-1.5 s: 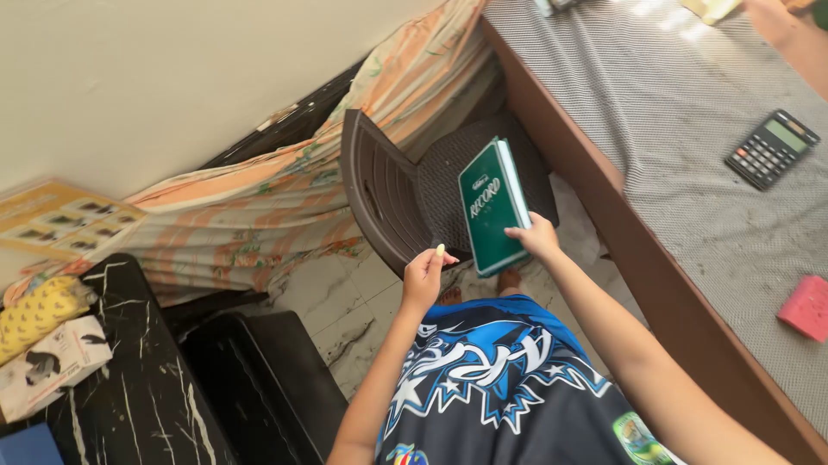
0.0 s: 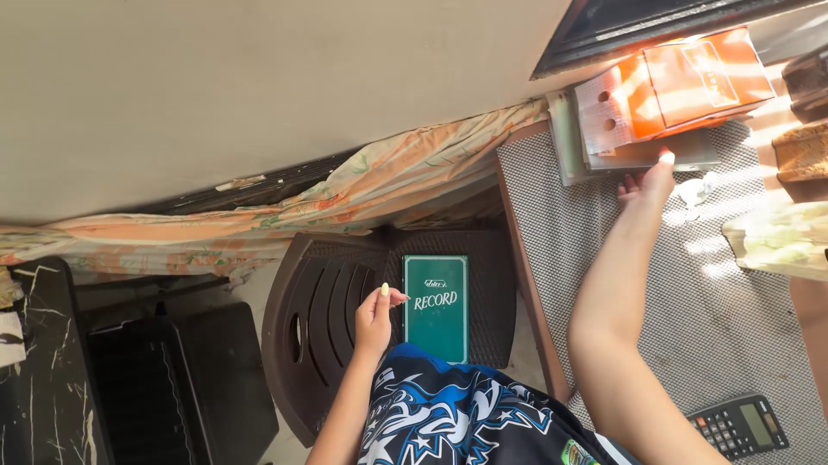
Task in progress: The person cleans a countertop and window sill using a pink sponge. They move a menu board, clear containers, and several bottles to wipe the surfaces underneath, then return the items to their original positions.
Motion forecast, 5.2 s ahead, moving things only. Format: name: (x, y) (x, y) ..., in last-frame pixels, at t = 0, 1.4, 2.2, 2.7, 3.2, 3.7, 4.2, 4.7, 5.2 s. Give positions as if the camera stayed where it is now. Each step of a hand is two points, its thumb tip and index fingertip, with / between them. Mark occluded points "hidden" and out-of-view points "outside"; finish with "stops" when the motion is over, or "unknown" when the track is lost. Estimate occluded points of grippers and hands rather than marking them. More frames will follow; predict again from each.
orange tissue pack with grey folders: (673, 93) (430, 306) (426, 323) (409, 263) stops
pink sponge: outside outside outside outside outside outside (713, 455) (699, 442) (676, 431)
small white scoop-like item: (696, 191) (696, 191) (696, 191) (696, 191) (696, 191) (696, 191) (696, 191) (552, 190) (449, 260)
left hand: (385, 290)/(402, 298) (438, 366)/(425, 327) (425, 390)/(415, 358) (448, 373)/(445, 366) (569, 364)/(567, 363) (637, 217)/(623, 195) (649, 161)/(642, 142) (508, 188)/(516, 189) (445, 261)/(441, 260)
right hand: (667, 147)/(646, 153) (475, 331)/(474, 298) (485, 393)/(486, 381) outside outside outside (672, 439)/(694, 438) (666, 428)/(689, 422) (647, 423)/(676, 412)

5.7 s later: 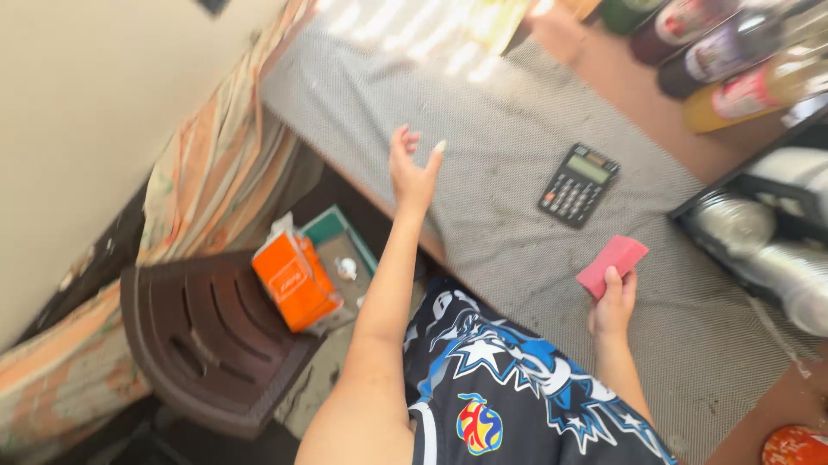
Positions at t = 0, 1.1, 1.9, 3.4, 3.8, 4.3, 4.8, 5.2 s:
pink sponge: (612, 266) (650, 159) (626, 237) (645, 230) (590, 180) (576, 100) stops
clear container of pale green powder: (498, 21) (551, 201) (598, 233) (537, 200) (545, 203) stops
left hand: (442, 149)/(404, 126) (585, 242)/(589, 154) (592, 284)/(631, 216) (525, 246)/(524, 155) (548, 84)/(543, 26) outside outside outside
right hand: (612, 270)/(619, 257) (612, 197)/(631, 158) (607, 263)/(612, 245) (664, 246)/(654, 229) (611, 184)/(617, 165) outside outside outside

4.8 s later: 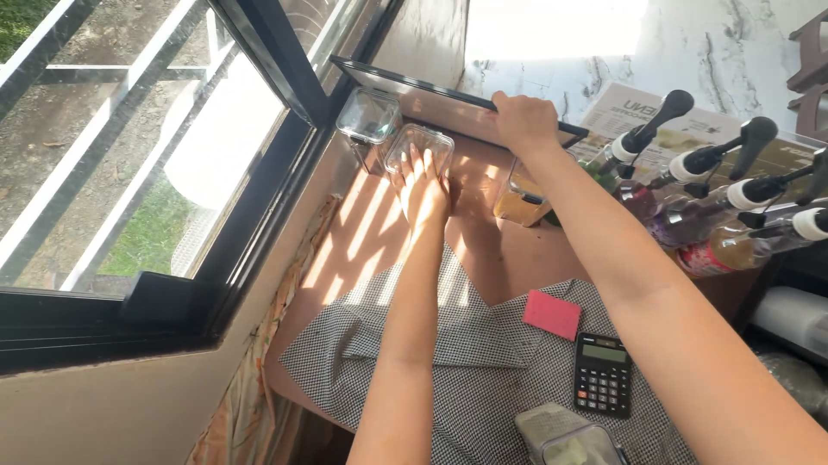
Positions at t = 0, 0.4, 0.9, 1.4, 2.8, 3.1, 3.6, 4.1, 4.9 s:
clear container of pale green powder: (569, 439) (569, 439) (569, 439) (569, 439) (569, 439) (569, 439) (569, 439) (531, 452) (550, 442)
black-framed menu board: (453, 111) (466, 85) outside (769, 188) outside outside outside stops
clear container of orange-brown powder: (418, 160) (422, 162) (429, 166) hidden (416, 192) (416, 192) (416, 192) (405, 178) (434, 250)
left hand: (446, 177)/(426, 149) (450, 176)/(426, 148) (463, 186)/(433, 149) (562, 343)/(558, 347) outside outside (439, 354)/(420, 324) (425, 188)/(386, 165) (453, 264)/(420, 200)
right hand: (486, 113)/(504, 109) (500, 81)/(521, 79) outside outside outside outside outside outside/(549, 396) outside/(569, 409)

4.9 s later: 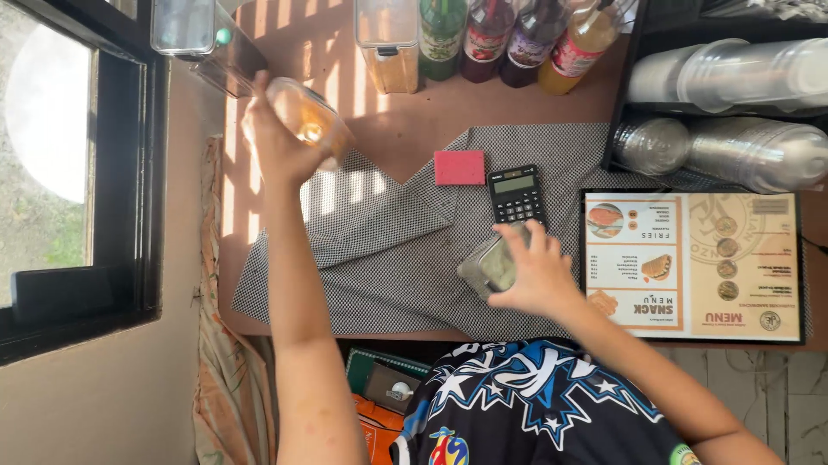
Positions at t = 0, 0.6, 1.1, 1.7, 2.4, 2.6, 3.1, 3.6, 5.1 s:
pink sponge: (459, 168) (459, 168) (459, 168) (459, 168) (459, 168) (459, 168) (459, 168) (459, 168) (256, 104)
clear container of pale green powder: (498, 264) (585, 126) (544, 121) (544, 121) (544, 121) (544, 121) (544, 121) (544, 121) hidden
clear container of orange-brown powder: (301, 124) (538, 296) (514, 308) (441, 329) (441, 329) (441, 329) (441, 329) (441, 329) hidden
clear container of dark powder with teal scoop: (201, 39) (201, 39) hidden hidden hidden hidden hidden hidden (116, 99)
left hand: (336, 133)/(258, 71) (509, 320)/(571, 281) (500, 309)/(487, 271) outside outside outside outside (309, 353)/(269, 357) (209, 147)/(147, 152)
right hand: (492, 303)/(498, 227) (570, 151)/(591, 78) (539, 230)/(549, 185) (505, 307)/(505, 300) (417, 392)/(403, 397) (422, 388)/(407, 393) (418, 405)/(405, 410) (392, 361)/(377, 352) (285, 106)/(281, 118)

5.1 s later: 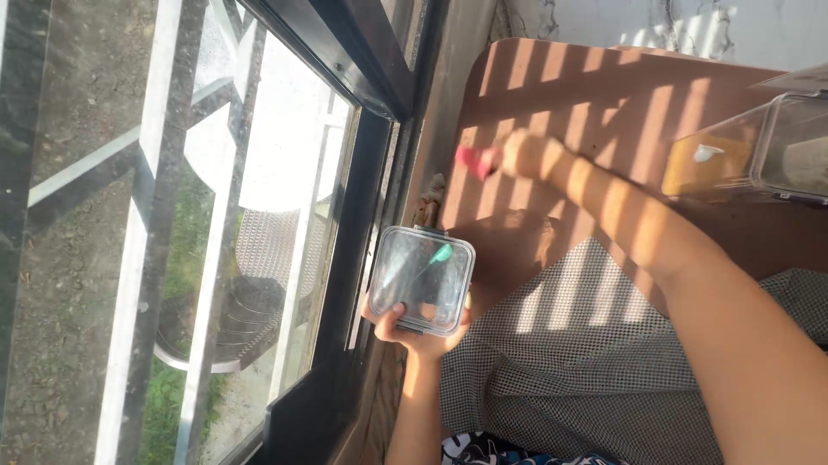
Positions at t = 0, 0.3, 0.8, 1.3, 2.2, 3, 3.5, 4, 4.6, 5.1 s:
pink sponge: (474, 161) (456, 173) (508, 17) (444, 68) (477, 222) (495, 102) (499, 53) (471, 111) (589, 301) (584, 303)
clear container of dark powder with teal scoop: (420, 280) (418, 260) (416, 277) (412, 281) (394, 292) (399, 278) (426, 195) (433, 190) (435, 119) (485, 93)
left hand: (469, 297)/(397, 307) (459, 272)/(404, 286) (452, 290)/(402, 293) (449, 289)/(430, 266) (429, 292)/(414, 266) (439, 286)/(391, 291) (471, 217)/(403, 223) (476, 215)/(409, 213) (465, 155)/(414, 142) (528, 130)/(472, 119)
right hand: (497, 161)/(483, 172) (478, 188)/(483, 179) (522, 27)/(512, 24) (461, 79)/(461, 77) (493, 228)/(488, 226) (505, 107)/(507, 107) (504, 60)/(507, 56) (484, 98)/(494, 89) (575, 298)/(583, 296) (572, 307)/(580, 304)

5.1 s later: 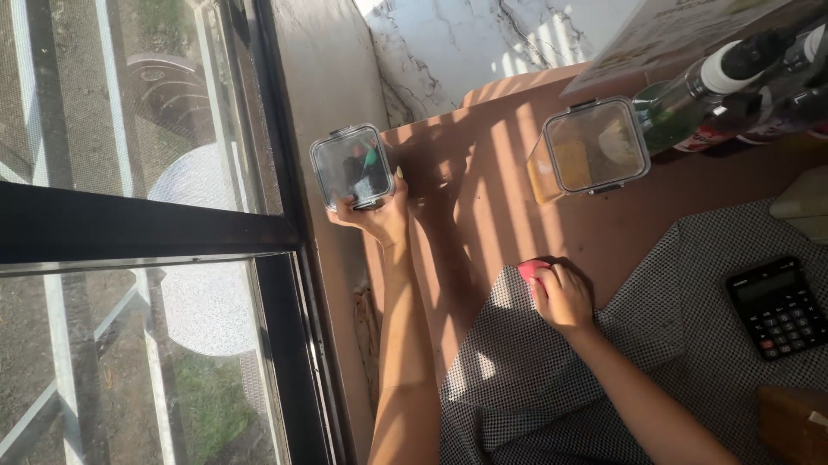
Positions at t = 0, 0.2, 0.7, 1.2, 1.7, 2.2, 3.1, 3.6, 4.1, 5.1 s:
pink sponge: (533, 271) (530, 268) (527, 265) (529, 265) (464, 286) (451, 134) (426, 166) (447, 140) (451, 97) (489, 163)
clear container of yellow-orange powder: (589, 150) (589, 150) (588, 133) (438, 219) (393, 275) (404, 273) (408, 273) (407, 278) (401, 276) (393, 268)
left hand: (399, 174)/(349, 191) (400, 179)/(351, 197) (616, 192)/(621, 78) (481, 273)/(438, 181) (418, 260)/(346, 256) (406, 251)/(343, 258) (407, 255)/(347, 259) (406, 257)/(347, 262) (402, 255)/(344, 261) (401, 256)/(341, 258)
right hand: (533, 280)/(538, 274) (529, 276)/(534, 272) (522, 275)/(534, 264) (528, 270)/(533, 259) (484, 294)/(463, 287) (460, 137)/(450, 135) (439, 163)/(440, 159) (455, 138)/(456, 134) (451, 106)/(451, 95) (491, 156)/(489, 150)

